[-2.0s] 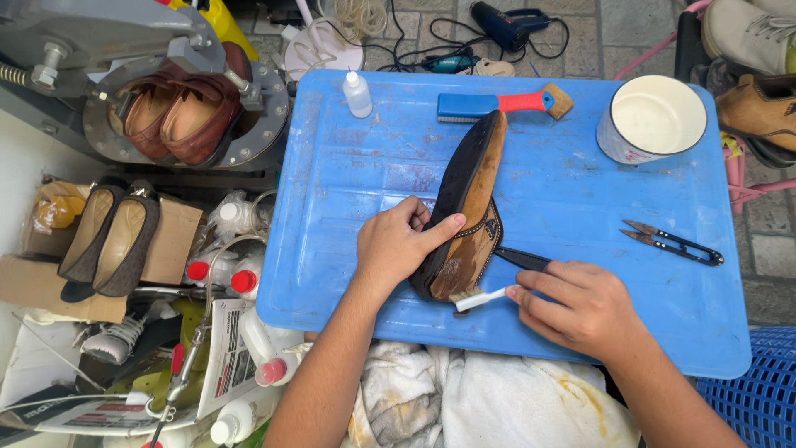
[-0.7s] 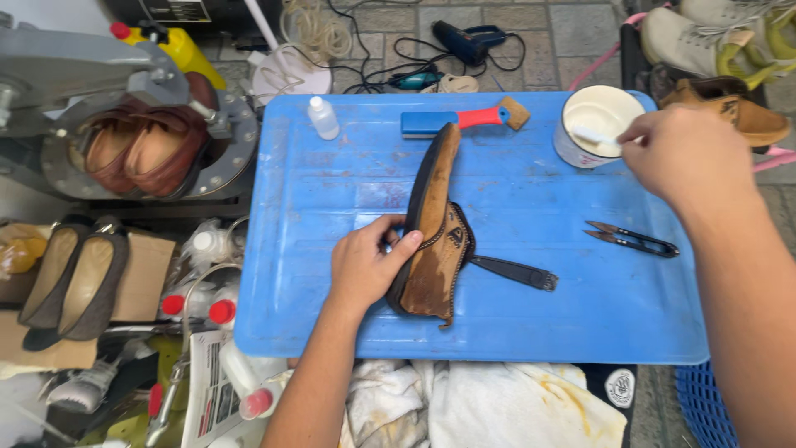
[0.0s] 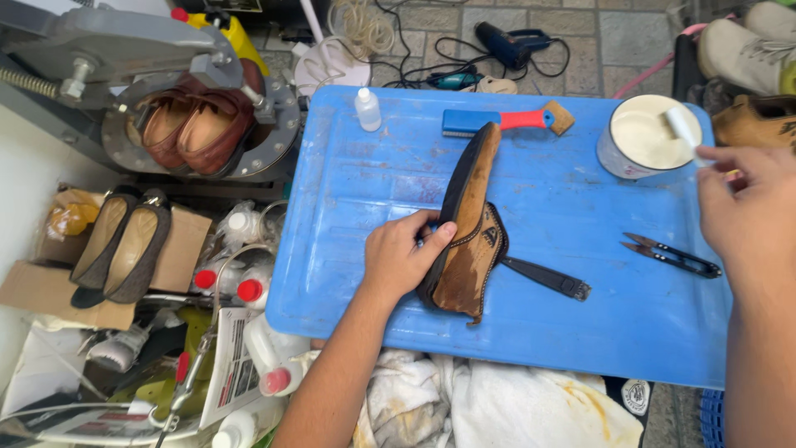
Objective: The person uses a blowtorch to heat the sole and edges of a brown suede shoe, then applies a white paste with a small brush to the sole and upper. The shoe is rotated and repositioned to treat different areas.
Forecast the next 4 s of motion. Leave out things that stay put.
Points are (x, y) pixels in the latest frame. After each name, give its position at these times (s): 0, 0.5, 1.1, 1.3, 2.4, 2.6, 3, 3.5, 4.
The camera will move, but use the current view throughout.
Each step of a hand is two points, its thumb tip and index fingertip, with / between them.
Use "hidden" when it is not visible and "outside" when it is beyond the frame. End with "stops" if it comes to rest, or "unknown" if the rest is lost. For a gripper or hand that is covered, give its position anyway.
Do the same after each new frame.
white toothbrush: (690, 139) (497, 291) (498, 296) (479, 303) (493, 298) (490, 285) (482, 307) (500, 287) (513, 294)
left hand: (454, 227)/(442, 219) (455, 228)/(442, 221) (458, 230)/(437, 234) (460, 230)/(435, 238) stops
right hand: (701, 176)/(705, 159) (524, 308)/(512, 293) (523, 302)/(521, 296) (503, 308)/(513, 305) (514, 303)/(516, 297) (511, 294)/(514, 289) (501, 316)/(513, 314) (516, 297)/(528, 296) (532, 299)/(531, 291)

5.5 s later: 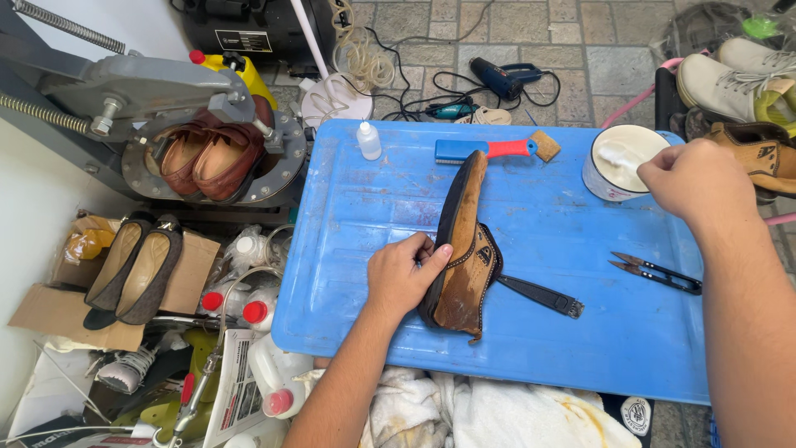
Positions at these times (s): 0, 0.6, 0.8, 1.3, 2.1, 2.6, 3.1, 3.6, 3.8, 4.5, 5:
white toothbrush: (634, 165) (636, 165) (534, 256) (493, 292) (506, 253) (509, 276) (497, 312) (511, 310) (497, 312) (597, 199) (642, 162)
left hand: (450, 248)/(430, 261) (443, 243)/(429, 257) (446, 243)/(430, 256) (456, 249)/(427, 267) (457, 249)/(429, 267) (441, 245)/(436, 216) (439, 243)/(435, 216) (439, 242)/(434, 216) (440, 242)/(436, 215) (432, 242)/(429, 215) (531, 387)/(523, 328)
right hand: (649, 173)/(654, 170) (640, 191)/(648, 179) (554, 276)/(556, 266) (522, 301)/(518, 291) (528, 267)/(528, 261) (521, 292)/(522, 286) (513, 315)/(517, 308) (524, 315)/(529, 307) (522, 319)/(520, 313) (615, 222)/(615, 210) (667, 166)/(665, 170)

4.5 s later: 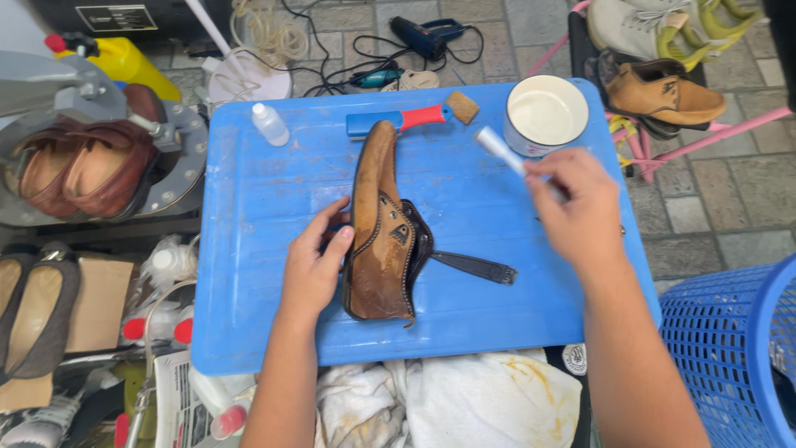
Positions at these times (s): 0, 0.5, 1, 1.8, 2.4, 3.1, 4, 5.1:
brown suede shoe with black sole: (383, 227) (381, 223) (350, 214) (322, 203) (321, 186) (330, 206) (336, 204) (348, 211)
white toothbrush: (512, 159) (556, 115) (586, 119) (559, 140) (403, 213) (373, 225) (361, 228) (556, 121)
left hand: (352, 229)/(347, 199) (465, 363)/(455, 303) (364, 292)/(353, 258) (307, 253)/(316, 244) (304, 233)/(317, 220) (312, 255)/(338, 226) (285, 272)/(341, 228) (283, 275)/(317, 228)
right hand: (532, 181)/(531, 168) (579, 116)/(578, 119) (607, 143)/(603, 129) (568, 168)/(569, 155) (423, 233)/(417, 215) (388, 247)/(383, 236) (374, 254)/(369, 245) (571, 122)/(577, 121)

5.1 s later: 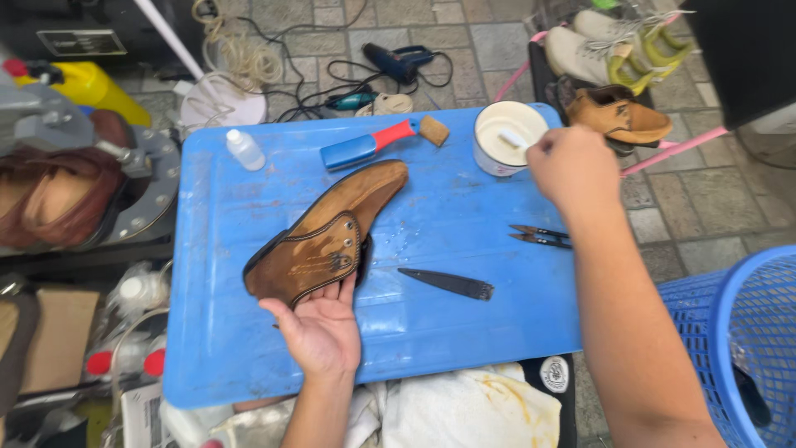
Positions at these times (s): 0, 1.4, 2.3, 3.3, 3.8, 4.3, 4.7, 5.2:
white toothbrush: (524, 148) (388, 242) (389, 258) (377, 281) (526, 144) (545, 139) (497, 180) (362, 267)
left hand: (260, 303)/(296, 254) (306, 281)/(333, 256) (305, 281)/(337, 255) (301, 281)/(331, 255) (312, 282)/(331, 255) (325, 280)/(331, 259) (305, 280)/(326, 248) (299, 282)/(326, 247)
right hand: (538, 150)/(543, 148) (398, 267)/(394, 256) (404, 276)/(399, 265) (404, 281)/(402, 276) (535, 159)/(536, 154) (564, 153)/(568, 141) (505, 202)/(510, 191) (387, 271)/(386, 260)

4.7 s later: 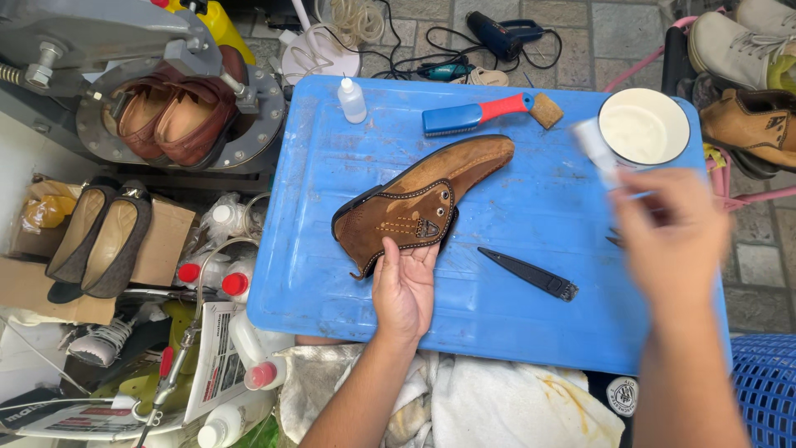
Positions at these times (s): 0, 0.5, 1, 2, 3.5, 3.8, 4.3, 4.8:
white toothbrush: (608, 169) (443, 236) (450, 252) (462, 230) (435, 236) (435, 239) (433, 233) (452, 249)
left hand: (383, 239)/(406, 212) (378, 240)/(407, 211) (377, 240)/(410, 215) (397, 239)/(425, 226) (431, 248)/(436, 239) stops
right hand: (613, 195)/(621, 184) (469, 245)/(469, 234) (470, 261)/(476, 256) (480, 243)/(484, 237) (452, 251)/(452, 242) (456, 252)/(456, 244) (450, 251)/(450, 244) (474, 257)/(477, 250)

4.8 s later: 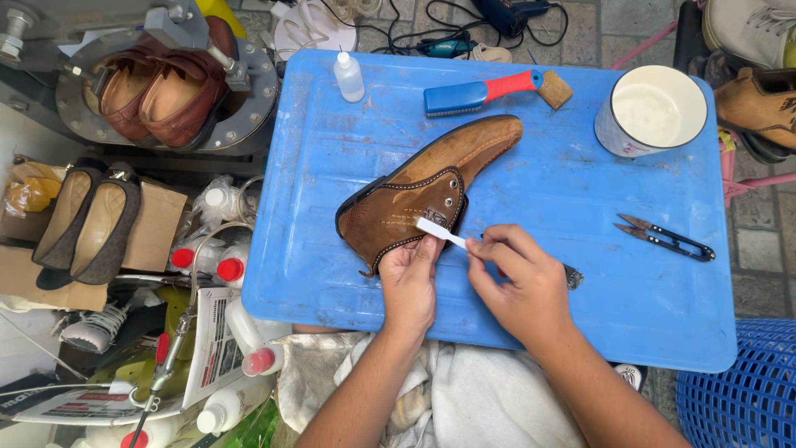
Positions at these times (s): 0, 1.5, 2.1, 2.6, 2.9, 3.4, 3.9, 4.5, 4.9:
brown suede shoe with black sole: (423, 192) (427, 202) (428, 205) (429, 200) (397, 214) (419, 207) (426, 206) stops
white toothbrush: (455, 240) (679, 104) (663, 113) (679, 113) (675, 132) (517, 199) (444, 242) (460, 229) (441, 258)
left hand: (430, 238)/(436, 223) (375, 204)/(379, 182) (392, 222)/(388, 188) (385, 216)/(385, 183) (336, 223)/(347, 195) (389, 232)/(382, 198) (396, 244)/(388, 202) (393, 247)/(392, 210) (404, 259)/(396, 210)
right hand: (478, 249)/(481, 241) (700, 123)/(705, 117) (690, 118)/(695, 116) (691, 142)/(699, 120) (675, 163)/(684, 145) (528, 233)/(531, 220) (471, 265)/(470, 255) (474, 262)/(477, 258) (467, 282)/(465, 273)

